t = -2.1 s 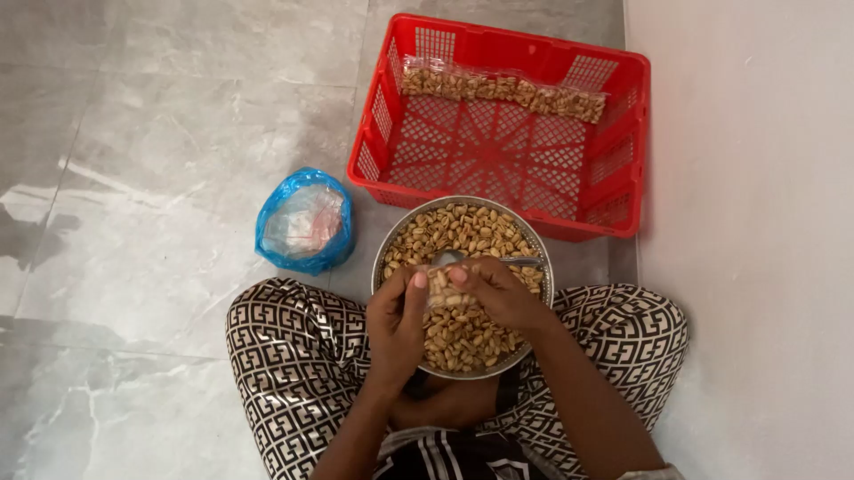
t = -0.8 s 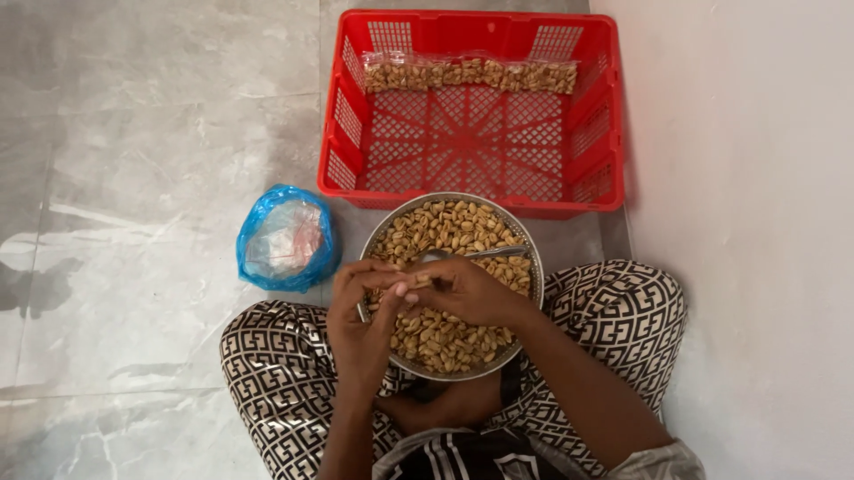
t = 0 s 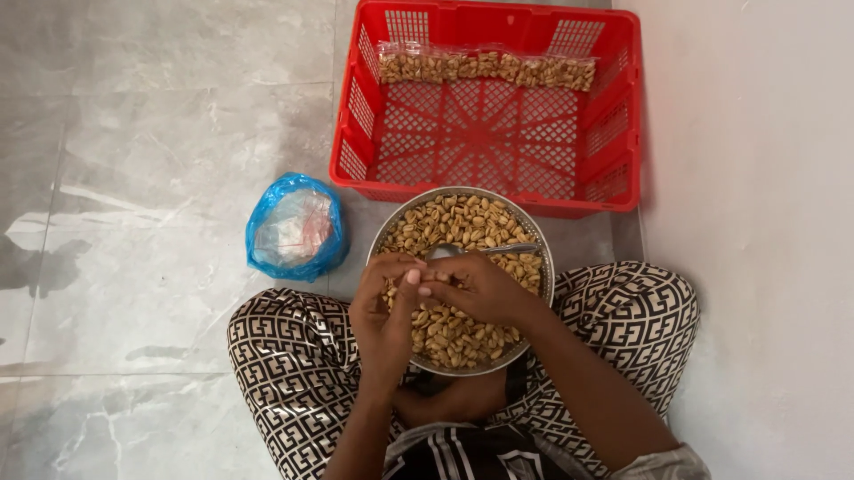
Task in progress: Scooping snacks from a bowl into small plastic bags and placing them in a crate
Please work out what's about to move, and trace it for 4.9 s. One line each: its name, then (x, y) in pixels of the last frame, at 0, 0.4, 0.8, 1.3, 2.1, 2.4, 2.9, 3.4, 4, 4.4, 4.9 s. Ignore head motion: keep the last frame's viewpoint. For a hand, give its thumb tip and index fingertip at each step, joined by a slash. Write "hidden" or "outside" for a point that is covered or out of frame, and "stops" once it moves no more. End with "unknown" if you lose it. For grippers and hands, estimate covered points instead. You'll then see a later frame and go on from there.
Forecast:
small clear plastic bag of snacks: (424, 281) (425, 281) (421, 285) (407, 280) (410, 282) (410, 282) (414, 283) (413, 288) (401, 279) (412, 280) (415, 260)
left hand: (410, 266)/(424, 275) (404, 268)/(414, 271) (401, 267)/(411, 271) (382, 266)/(395, 273) (381, 268)/(396, 273) (384, 267)/(395, 275) (387, 267)/(397, 280) (389, 268)/(402, 279) (377, 268)/(384, 267) (391, 268)/(398, 268) (397, 267)/(402, 264)
right hand: (423, 288)/(406, 281) (412, 297)/(404, 308) (409, 310)/(408, 315) (403, 306)/(408, 310) (411, 307)/(406, 292) (406, 308)/(404, 297) (402, 305)/(413, 301) (408, 286)/(427, 304) (403, 277)/(390, 254) (416, 259)/(406, 251) (407, 275)/(394, 241)

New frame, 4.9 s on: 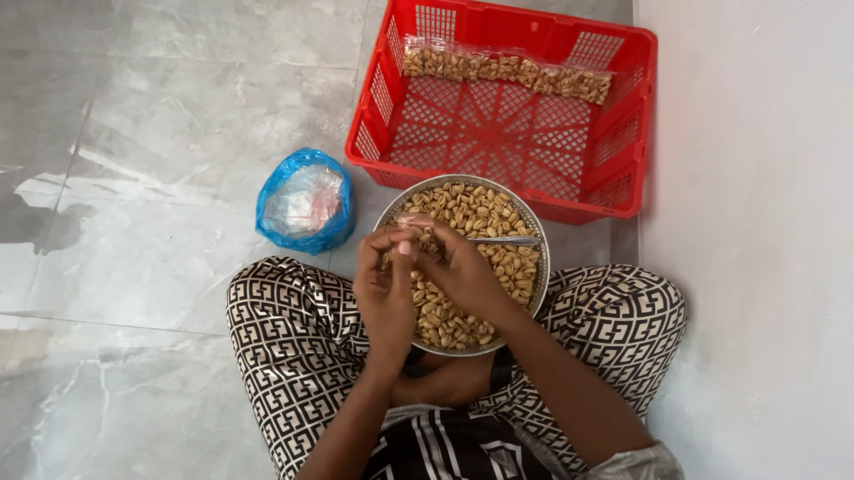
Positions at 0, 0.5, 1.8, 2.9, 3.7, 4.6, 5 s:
small clear plastic bag of snacks: (419, 236) (425, 228) (421, 231) (412, 256) (410, 262) (409, 265) (382, 246)
left hand: (402, 239)/(407, 237) (420, 246)/(402, 230) (415, 245)/(400, 223) (431, 254)/(430, 244) (430, 250)/(439, 243) (427, 247)/(439, 242) (372, 234)/(377, 209)
right hand: (410, 251)/(402, 218) (416, 227)/(400, 231) (425, 235)/(413, 217) (409, 279)/(411, 295) (409, 289)/(411, 296) (414, 284)/(413, 294) (405, 258)/(407, 233)

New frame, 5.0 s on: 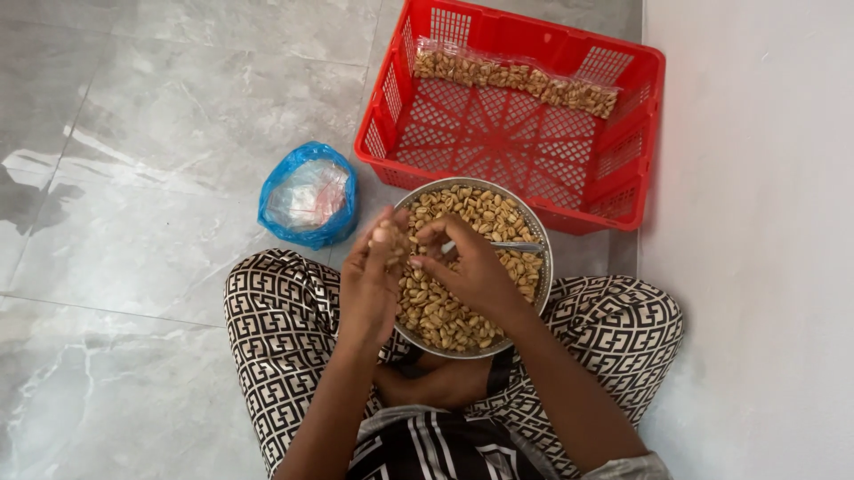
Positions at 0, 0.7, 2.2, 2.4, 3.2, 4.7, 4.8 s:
small clear plastic bag of snacks: (394, 244) (428, 241) (431, 255) (427, 255) (429, 260) (425, 234) (423, 242)
left hand: (385, 231)/(389, 207) (424, 245)/(423, 224) (419, 233)/(430, 239) (407, 235)/(427, 242) (418, 237)/(426, 242) (409, 236)/(392, 212) (407, 230)/(404, 217)
right hand: (416, 258)/(418, 233) (415, 247)/(413, 251) (441, 230)/(440, 240) (438, 231)/(439, 242) (438, 231)/(434, 249) (421, 242)/(421, 222) (411, 250)/(411, 226)

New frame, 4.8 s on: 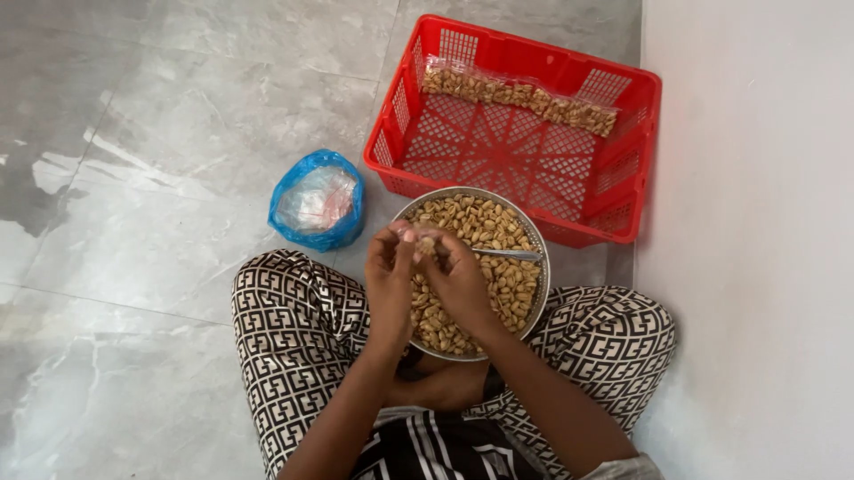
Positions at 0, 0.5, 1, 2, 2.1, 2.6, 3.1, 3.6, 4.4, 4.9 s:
small clear plastic bag of snacks: (423, 245) (425, 254) (431, 256) (421, 254) (424, 255) (420, 260) (420, 264) (425, 266) (404, 256) (415, 258)
left hand: (408, 232)/(406, 221) (417, 235)/(427, 239) (420, 234)/(435, 236) (407, 234)/(420, 232) (407, 230)/(422, 230) (401, 235)/(420, 236) (403, 233)/(420, 235) (412, 241)/(423, 241) (389, 238)/(389, 220) (405, 239)/(410, 236)
right hand: (411, 252)/(412, 230) (427, 242)/(426, 243) (444, 230)/(433, 249) (402, 264)/(403, 280) (404, 256)/(402, 271) (420, 264)/(413, 281) (415, 280)/(415, 290) (414, 270)/(416, 295) (395, 273)/(394, 228) (405, 264)/(398, 243)

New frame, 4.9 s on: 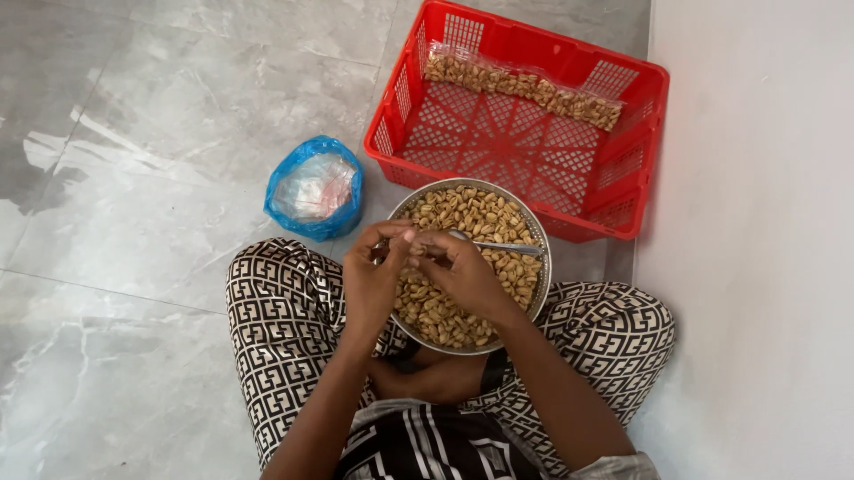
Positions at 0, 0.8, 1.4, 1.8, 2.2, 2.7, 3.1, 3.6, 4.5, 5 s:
small clear plastic bag of snacks: (419, 251) (427, 260) (418, 260) (415, 261) (410, 255) (419, 238) (425, 250) (435, 253) (450, 255) (444, 254)
left hand: (410, 230)/(414, 228) (425, 241)/(430, 245) (409, 232)/(420, 239) (407, 231)/(419, 239) (392, 231)/(401, 235) (392, 228)/(401, 248) (399, 228)/(406, 272) (404, 232)/(419, 275) (415, 243)/(434, 275) (408, 247)/(433, 266)
right hand: (409, 256)/(401, 235) (406, 271)/(402, 273) (396, 275)/(412, 306) (392, 282)/(402, 309) (402, 264)/(405, 301) (438, 231)/(436, 245) (444, 224)/(437, 252) (441, 235)/(439, 261) (428, 244)/(436, 254) (443, 231)/(436, 257)

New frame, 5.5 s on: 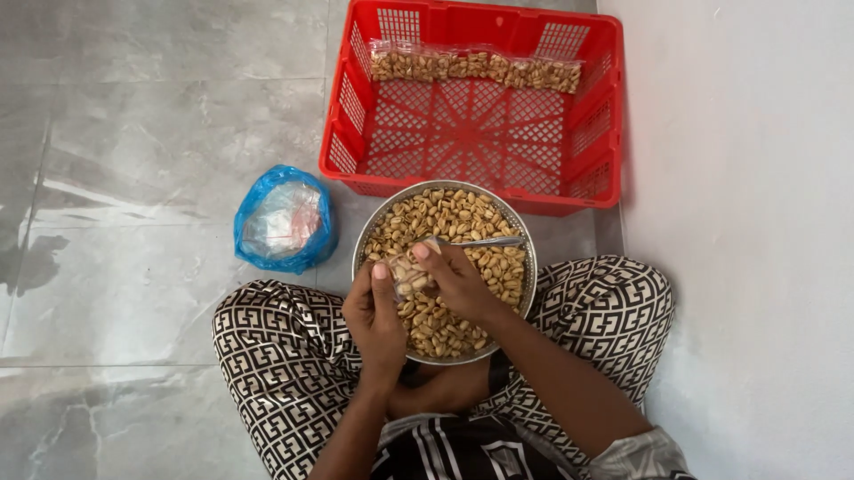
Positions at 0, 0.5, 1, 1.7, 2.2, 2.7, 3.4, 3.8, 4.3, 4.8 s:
small clear plastic bag of snacks: (410, 272) (408, 272) (384, 269) (403, 271) (421, 276) (418, 278) (407, 278) (402, 322) (404, 338) (406, 337)
left hand: (377, 266)/(399, 303) (374, 268)/(393, 306) (343, 266)/(368, 307) (370, 266)/(384, 301) (388, 267)/(404, 302) (389, 269)/(395, 306) (377, 269)/(388, 307) (399, 295)/(397, 334) (394, 304)/(389, 343) (394, 307)/(403, 323)
right hand: (416, 243)/(420, 279) (419, 236)/(423, 281) (388, 301)/(376, 236) (412, 250)/(409, 266) (411, 257)/(425, 276) (407, 268)/(421, 295) (418, 246)/(429, 284) (402, 307)/(395, 312) (414, 358)/(430, 334) (408, 371)/(412, 361)

